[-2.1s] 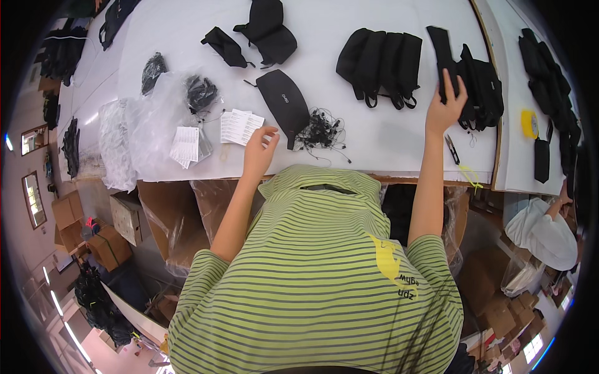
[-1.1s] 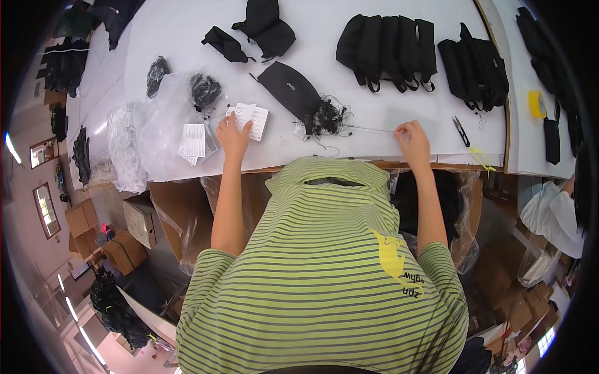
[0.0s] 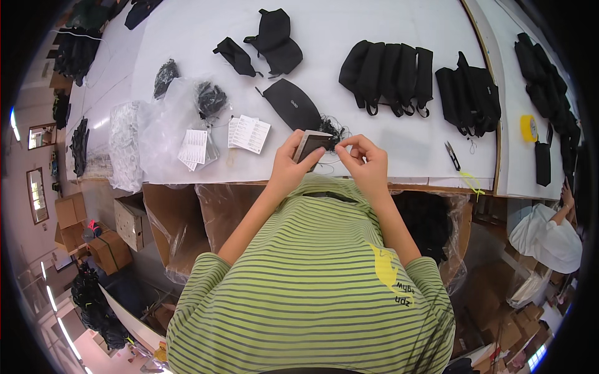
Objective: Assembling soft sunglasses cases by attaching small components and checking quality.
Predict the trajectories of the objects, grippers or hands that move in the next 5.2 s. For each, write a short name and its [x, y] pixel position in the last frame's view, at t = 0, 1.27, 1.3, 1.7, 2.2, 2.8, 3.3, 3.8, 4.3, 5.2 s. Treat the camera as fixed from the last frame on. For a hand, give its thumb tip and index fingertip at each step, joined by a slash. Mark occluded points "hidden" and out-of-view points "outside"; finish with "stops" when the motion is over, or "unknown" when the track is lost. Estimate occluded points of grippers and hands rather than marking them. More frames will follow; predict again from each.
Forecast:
black soft sunglasses case: [293, 106] [293, 106] [293, 106] [293, 106] [311, 132] [311, 130] [311, 131] [311, 133] [307, 139] [317, 153]
black and white hang tag: [313, 146] [320, 188] [319, 189] [347, 143] [314, 172] [324, 166] [324, 168] [335, 175] [345, 181] hidden
thin black tag string: [335, 145] [318, 159] [318, 159] [352, 159] [339, 157] [321, 155] [327, 159] [327, 161] hidden hidden
left hand: [323, 152]/[318, 144] [315, 153]/[315, 156] [314, 147]/[314, 150] [309, 146]/[303, 144] [312, 159]/[313, 152] [311, 154]/[310, 151] [320, 161]/[319, 160] [323, 169]/[321, 166] [340, 190]/[335, 186] [305, 162]/[311, 151]
right hand: [339, 150]/[342, 149] [327, 164]/[328, 169] [327, 166]/[327, 171] [347, 149]/[347, 151] [320, 165]/[321, 158] [341, 153]/[341, 150] [333, 161]/[335, 151] [331, 166]/[333, 156] [314, 149]/[319, 141] [338, 157]/[340, 154]

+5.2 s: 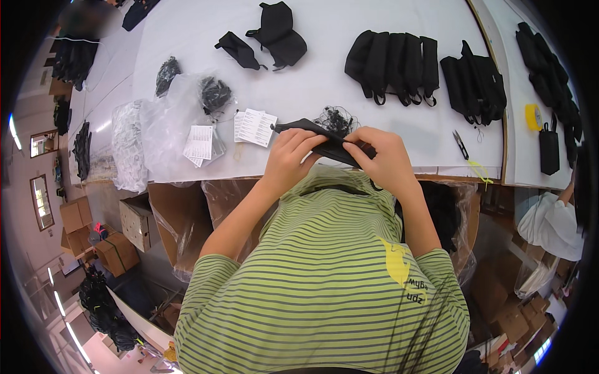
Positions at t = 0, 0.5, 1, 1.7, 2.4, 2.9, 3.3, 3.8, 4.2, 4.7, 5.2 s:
black soft sunglasses case: [328, 143] [324, 156] [335, 163] [320, 179] [326, 184] [347, 178] [348, 174] [374, 149] [362, 155] [354, 159] [350, 159]
black and white hang tag: hidden hidden [375, 174] [430, 165] [409, 113] hidden hidden hidden hidden hidden hidden
left hand: [315, 153]/[322, 141] [310, 166]/[317, 154] [315, 169]/[311, 160] [309, 182]/[313, 175] [317, 192]/[315, 182] [338, 187]/[338, 176] [304, 130]/[297, 125] [308, 144]/[297, 141] [307, 153]/[297, 146] [292, 140]/[286, 138] [304, 149]/[298, 132]
right hand: [349, 146]/[352, 143] [344, 159]/[347, 154] [358, 148]/[349, 138] [426, 169]/[425, 157] [417, 106]/[408, 112] [353, 176]/[365, 174] [373, 187]/[374, 175] [397, 170]/[401, 161] [385, 173]/[385, 162] [375, 176]/[374, 166] [371, 175]/[370, 166]

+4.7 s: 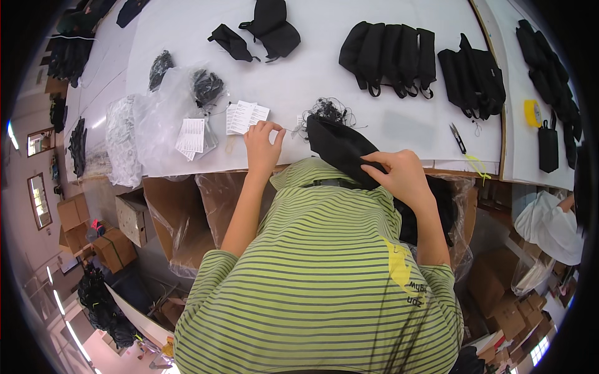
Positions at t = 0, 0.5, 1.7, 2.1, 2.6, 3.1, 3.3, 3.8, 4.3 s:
black soft sunglasses case: [344, 151] [341, 151] [327, 140] [300, 116] [328, 153] [311, 139] [284, 122] [280, 114] [311, 130]
left hand: [284, 132]/[278, 130] [297, 141]/[290, 125] [317, 144]/[303, 123] [294, 110]/[292, 99] [334, 137]/[332, 126] [312, 114]/[319, 111] [284, 98]/[294, 98] [271, 98]/[275, 92] [281, 129]/[260, 103]
right hand: [367, 168]/[367, 159] [364, 168]/[363, 158] [351, 161]/[348, 151] [363, 130]/[358, 119] [366, 101]/[359, 92] [337, 145]/[345, 140] [320, 180]/[325, 174] [325, 163]/[331, 139] [360, 134]/[366, 102]

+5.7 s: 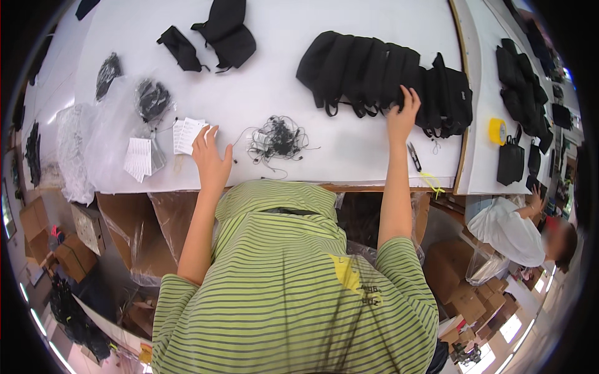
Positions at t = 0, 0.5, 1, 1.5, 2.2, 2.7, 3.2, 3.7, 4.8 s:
black soft sunglasses case: [181, 49] [181, 49] [181, 49] [181, 49] [181, 49] [181, 49] [181, 49] [181, 49] [245, 118]
black and white hang tag: hidden hidden hidden [191, 131] [238, 175] [241, 171] [251, 187] [253, 131] [300, 162]
black and white hang tag: hidden hidden hidden [191, 131] [238, 175] [241, 171] [251, 187] [253, 131] [300, 162]
thin black tag string: hidden [312, 148] [261, 170] [282, 151] [258, 162] [265, 157] [263, 162] [261, 144] hidden
left hand: [230, 146]/[219, 129] [240, 160]/[230, 155] [261, 184]/[256, 184] [200, 138]/[180, 128] [250, 166]/[243, 163] [251, 170]/[250, 164] [247, 161]/[254, 167] [228, 94]/[221, 90] [266, 146]/[278, 137]
right hand: [399, 107]/[404, 88] [318, 149]/[320, 144] [259, 148]/[254, 156] [292, 136]/[282, 150] [263, 162]/[267, 174] [265, 162]/[267, 164] [268, 166]/[272, 163] [258, 134]/[262, 139] [308, 162]/[307, 164]

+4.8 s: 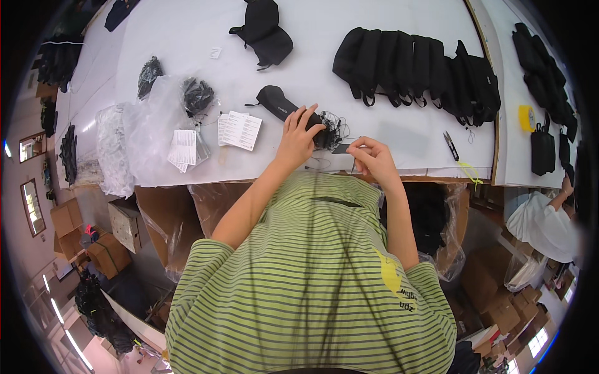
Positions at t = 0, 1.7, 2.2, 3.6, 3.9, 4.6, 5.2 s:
black soft sunglasses case: [288, 109] [298, 118] [295, 119] [292, 132] [299, 124] [309, 139] [308, 170]
black and white hang tag: [343, 149] [329, 161] [317, 163] [322, 181] hidden hidden hidden
black and white hang tag: [343, 149] [329, 161] [317, 163] [322, 181] hidden hidden hidden
left hand: [309, 138]/[321, 129] [305, 151]/[311, 144] [293, 142]/[293, 139] [323, 175]/[317, 171] [343, 186]/[335, 182] [297, 160]/[303, 151] [305, 193]/[308, 181]
right hand: [351, 148]/[350, 151] [323, 147]/[323, 144] [317, 149]/[318, 147] [317, 149]/[322, 151] [307, 151]/[314, 132] [343, 137]/[343, 128] [334, 153]/[334, 145]

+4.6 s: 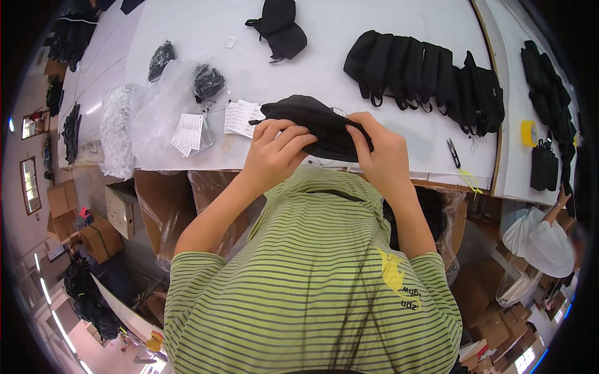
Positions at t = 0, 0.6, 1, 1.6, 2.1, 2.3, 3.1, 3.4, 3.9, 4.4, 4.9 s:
black soft sunglasses case: [316, 128] [313, 159] [311, 162] [294, 150] [310, 188] [309, 184] [316, 173] [333, 166] [323, 146] [281, 119] [315, 144]
black and white hang tag: hidden hidden hidden [404, 144] [375, 108] [379, 102] hidden hidden [322, 149] hidden hidden
black and white hang tag: hidden hidden hidden [404, 144] [375, 108] [379, 102] hidden hidden hidden hidden hidden
thin black tag string: hidden hidden hidden [367, 125] [372, 153] [368, 148] hidden hidden hidden hidden hidden
left hand: [302, 150]/[309, 140] [308, 183]/[312, 171] [310, 187]/[308, 177] [282, 158]/[277, 150] [296, 199]/[298, 183] [295, 196]/[294, 182] [298, 125]/[296, 116] [295, 124]/[290, 118] [300, 129]/[298, 109] [286, 121]/[279, 106] [318, 140]/[315, 122]
right hand: [350, 128]/[351, 120] [340, 143]/[341, 136] [339, 154]/[334, 141] [417, 134]/[400, 120] [389, 104]/[375, 110] [392, 99]/[381, 114] [336, 191]/[346, 181] [352, 188]/[362, 180] [344, 169]/[351, 162] [325, 148]/[328, 141] [353, 111]/[332, 113]

